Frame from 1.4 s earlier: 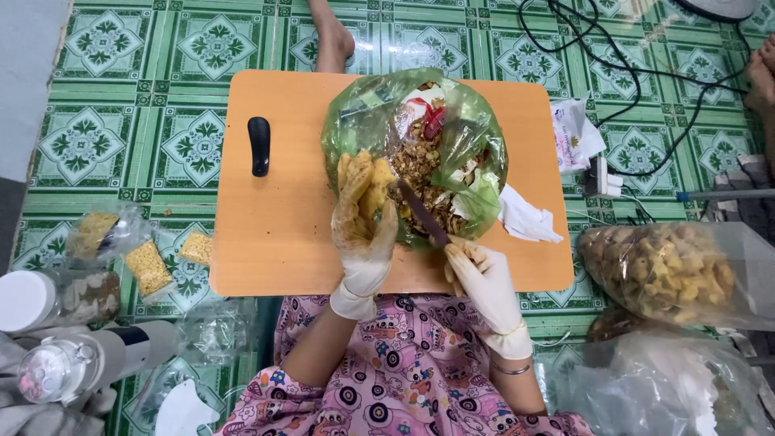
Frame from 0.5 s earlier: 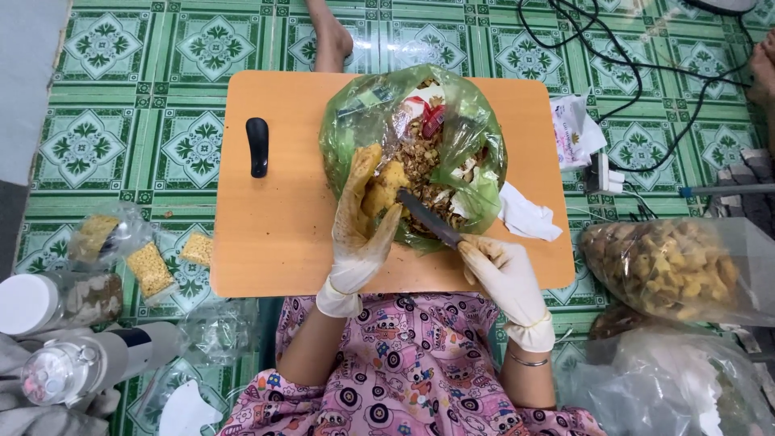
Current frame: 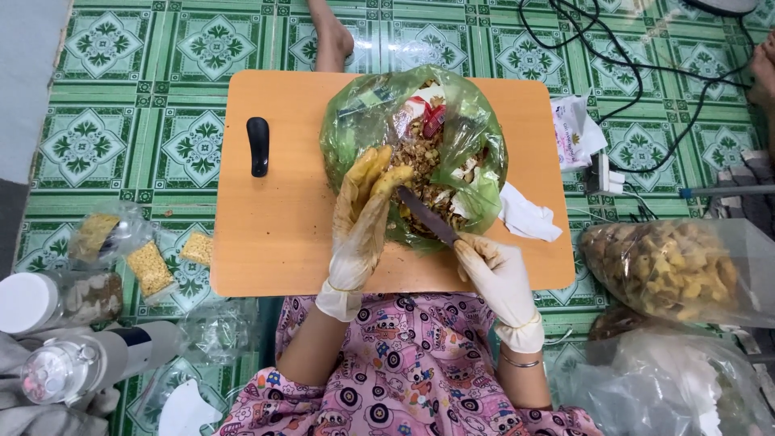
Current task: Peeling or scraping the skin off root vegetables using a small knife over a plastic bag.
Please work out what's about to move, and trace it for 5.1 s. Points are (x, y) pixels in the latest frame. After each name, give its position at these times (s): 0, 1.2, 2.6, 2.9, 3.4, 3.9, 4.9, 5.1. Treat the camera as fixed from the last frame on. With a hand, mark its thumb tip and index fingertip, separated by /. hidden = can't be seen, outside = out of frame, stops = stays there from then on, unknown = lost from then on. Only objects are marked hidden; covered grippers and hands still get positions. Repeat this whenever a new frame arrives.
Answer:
knobby ginger root: (385, 187) (391, 185) (374, 173) (376, 173) (390, 173) (399, 186) (408, 206) (402, 198)
small knife with orange handle: (437, 225) (459, 203) (472, 186) (495, 216) (495, 217) (458, 213) stops
left hand: (400, 207)/(376, 153) (375, 192)/(382, 157) (349, 187)/(355, 156) (361, 194)/(361, 163) (379, 189)/(377, 161) (397, 200)/(391, 160) (395, 197)/(409, 179) (398, 194)/(403, 179)
right hand: (461, 248)/(451, 243) (466, 227)/(469, 212) (488, 224)/(484, 218) (501, 239)/(502, 228) (503, 243)/(500, 229) (480, 248)/(467, 243) (482, 244)/(468, 234) (479, 246)/(467, 231)

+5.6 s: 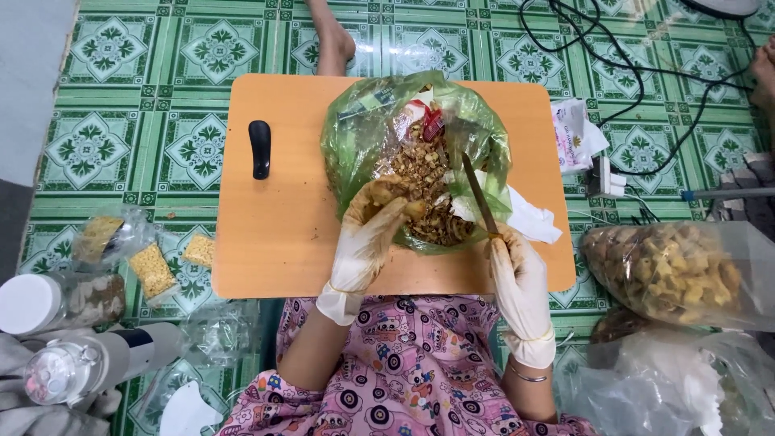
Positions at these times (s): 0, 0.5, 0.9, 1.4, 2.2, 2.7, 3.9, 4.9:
knobby ginger root: (397, 200) (417, 212) (426, 222) (412, 218) (408, 214) (412, 210) (408, 205) (407, 202)
small knife with orange handle: (483, 207) (447, 226) (456, 222) (443, 241) (444, 236) (445, 229) (445, 221) (446, 211)
left hand: (397, 198)/(390, 176) (427, 223)/(421, 171) (430, 259)/(429, 185) (442, 258)/(430, 197) (436, 234)/(418, 186) (441, 229)/(428, 180) (438, 221)/(427, 173) (436, 208)/(424, 176)
right hand: (498, 244)/(483, 232) (465, 257)/(458, 236) (477, 246)/(466, 228) (450, 249)/(465, 263) (449, 242)/(461, 255) (452, 236)/(467, 253) (461, 235)/(478, 249) (464, 226)/(476, 227)

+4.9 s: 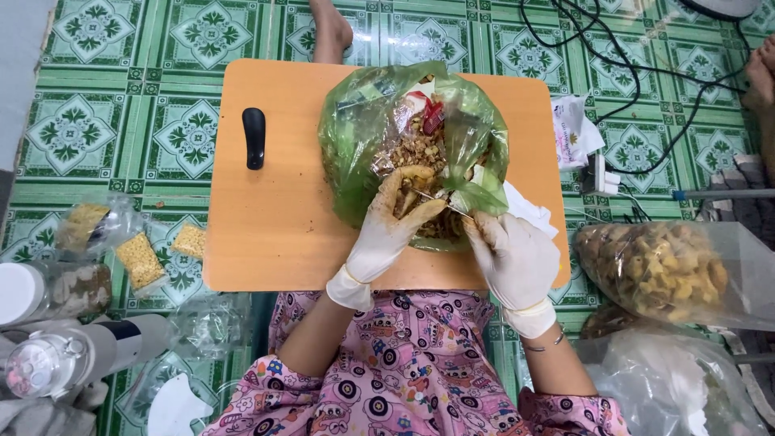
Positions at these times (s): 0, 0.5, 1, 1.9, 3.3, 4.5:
small knife with orange handle: (452, 208) (451, 211) (451, 212) (452, 207) (450, 230) (441, 234)
left hand: (443, 206)/(430, 173) (439, 209)/(433, 181) (449, 220)/(430, 173) (437, 205)/(432, 185) (441, 243)/(426, 156) (450, 257)/(429, 169)
right hand: (469, 225)/(482, 226) (469, 226)/(479, 229) (464, 229)/(475, 238) (468, 226)/(480, 238) (460, 234)/(488, 258) (449, 238)/(474, 253)

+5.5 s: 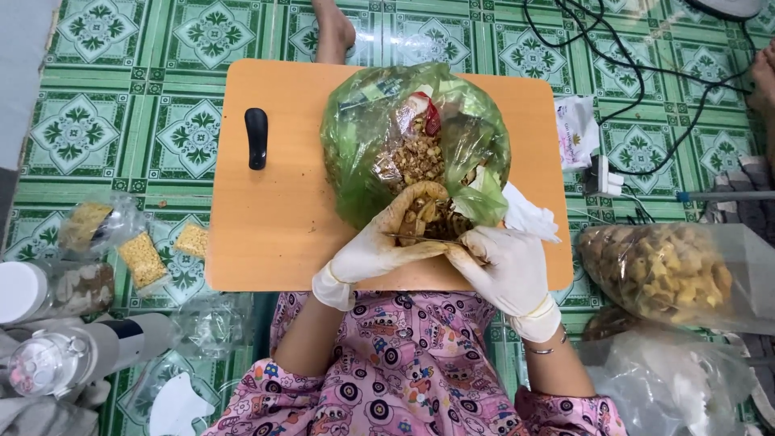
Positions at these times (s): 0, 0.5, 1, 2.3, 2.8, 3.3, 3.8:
left hand: (434, 250)/(436, 174) (437, 258)/(445, 191) (446, 259)/(456, 184) (442, 245)/(445, 189) (436, 234)/(440, 197) (444, 234)/(448, 202) (440, 256)/(421, 178)
right hand: (449, 248)/(472, 258) (448, 248)/(479, 267) (451, 249)/(477, 267) (447, 232)/(474, 249) (448, 239)/(483, 260) stops

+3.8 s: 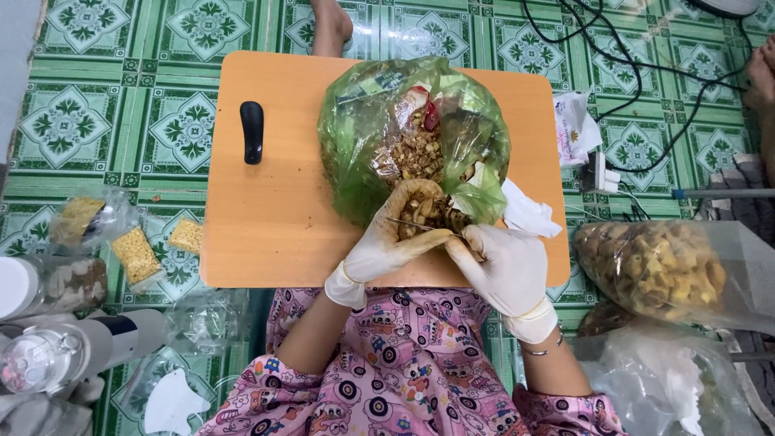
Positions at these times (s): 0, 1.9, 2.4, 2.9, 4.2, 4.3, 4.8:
left hand: (439, 253)/(419, 175) (447, 245)/(444, 198) (447, 249)/(449, 194) (442, 247)/(444, 191) (447, 251)/(453, 184) (443, 253)/(454, 183) (439, 234)/(439, 175)
right hand: (448, 237)/(480, 259) (444, 245)/(466, 258) (445, 248)/(472, 264) (444, 248)/(471, 259) (449, 233)/(460, 227) stops

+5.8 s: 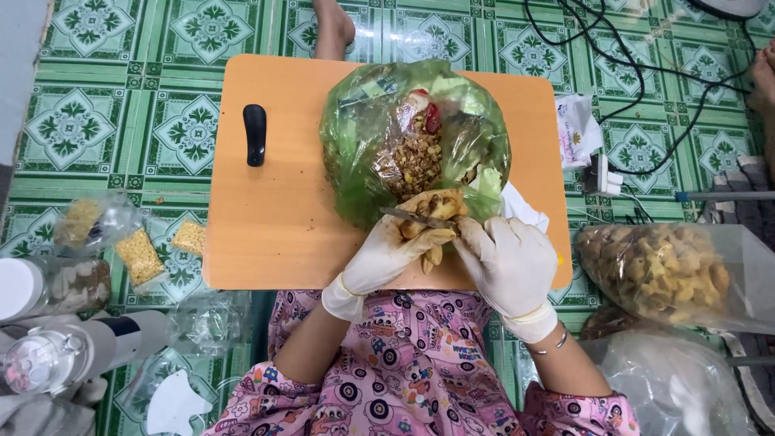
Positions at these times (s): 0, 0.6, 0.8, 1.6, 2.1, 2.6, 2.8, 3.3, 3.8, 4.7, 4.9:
knobby ginger root: (430, 222) (427, 223) (426, 217) (413, 220) (415, 222) (410, 220) (409, 220) (413, 222) (411, 221) (407, 233) (410, 228)
small knife with orange handle: (432, 222) (459, 218) (454, 223) (447, 243) (442, 244) (441, 244) (441, 244) (443, 249) (439, 245) (444, 244) (455, 246)
left hand: (438, 237)/(450, 216) (436, 234)/(452, 220) (453, 245)/(445, 181) (444, 252)/(436, 191) (430, 242)/(447, 200) (439, 272)/(433, 188) (434, 268)/(432, 185) (443, 266)/(437, 187) (447, 256)/(425, 184) (440, 272)/(434, 212) (439, 283)/(433, 204)
right hand: (457, 234)/(466, 228) (469, 223)/(481, 229) (461, 228)/(477, 239) (457, 248)/(473, 255) (450, 245)/(486, 262) (454, 251)/(476, 251) (452, 252)/(475, 251) (457, 252)/(477, 256) (455, 251)/(476, 253) (458, 250)/(481, 253) (462, 251)/(494, 263)

